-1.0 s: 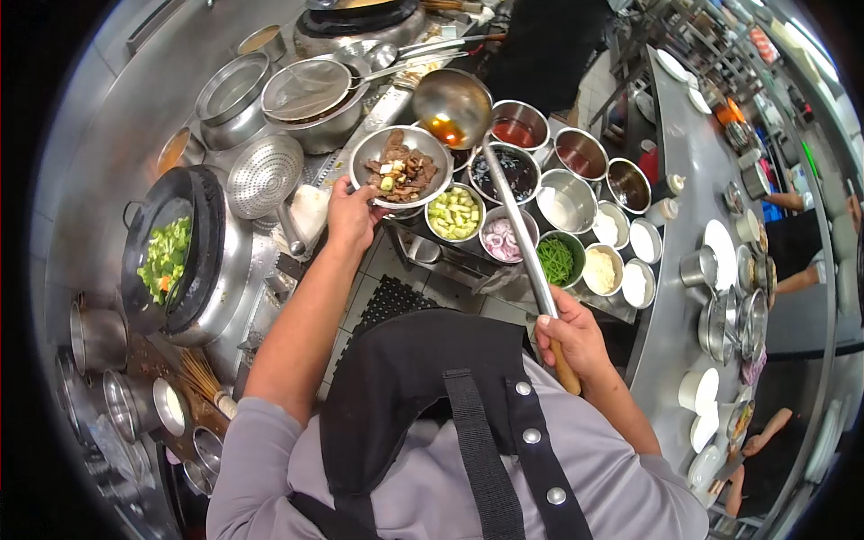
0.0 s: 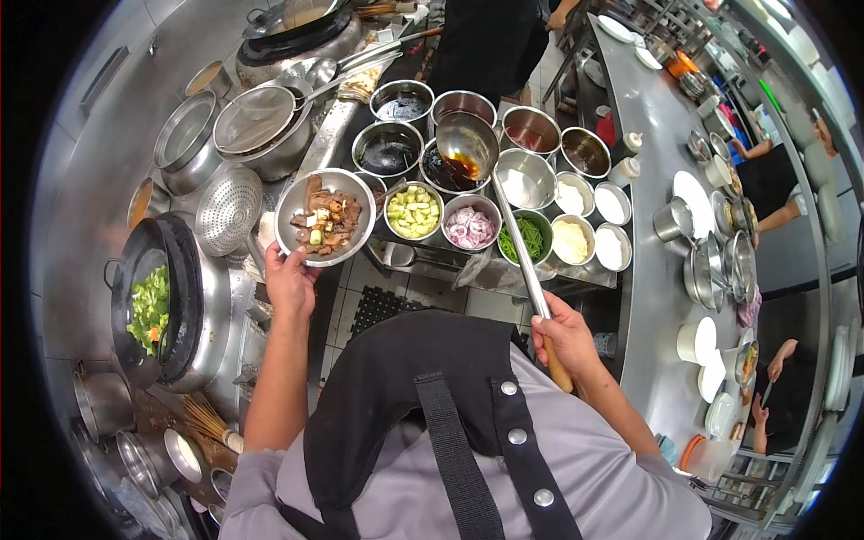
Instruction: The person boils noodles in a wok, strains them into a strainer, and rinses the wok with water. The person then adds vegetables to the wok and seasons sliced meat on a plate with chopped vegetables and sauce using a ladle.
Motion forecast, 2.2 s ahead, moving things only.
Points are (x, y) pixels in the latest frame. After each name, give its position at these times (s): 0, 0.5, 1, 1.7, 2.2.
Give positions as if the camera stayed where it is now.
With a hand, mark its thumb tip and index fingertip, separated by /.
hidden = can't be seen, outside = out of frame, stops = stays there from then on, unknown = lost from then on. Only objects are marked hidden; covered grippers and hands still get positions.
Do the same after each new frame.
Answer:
metal plate of sliced meat: (325, 217) (348, 203) (426, 180) (457, 253) (386, 266)
long steel ladle with wooden handle: (506, 219) (500, 209) (523, 276) (626, 212) (524, 174)
left hand: (301, 245)/(288, 234) (326, 224)/(313, 207) (405, 195)/(393, 178) (432, 283)/(417, 269) (364, 301)/(349, 288)
right hand: (533, 317)/(527, 291) (520, 360)/(520, 313) (546, 398)/(543, 363) (662, 304)/(638, 280) (535, 215)/(534, 199)

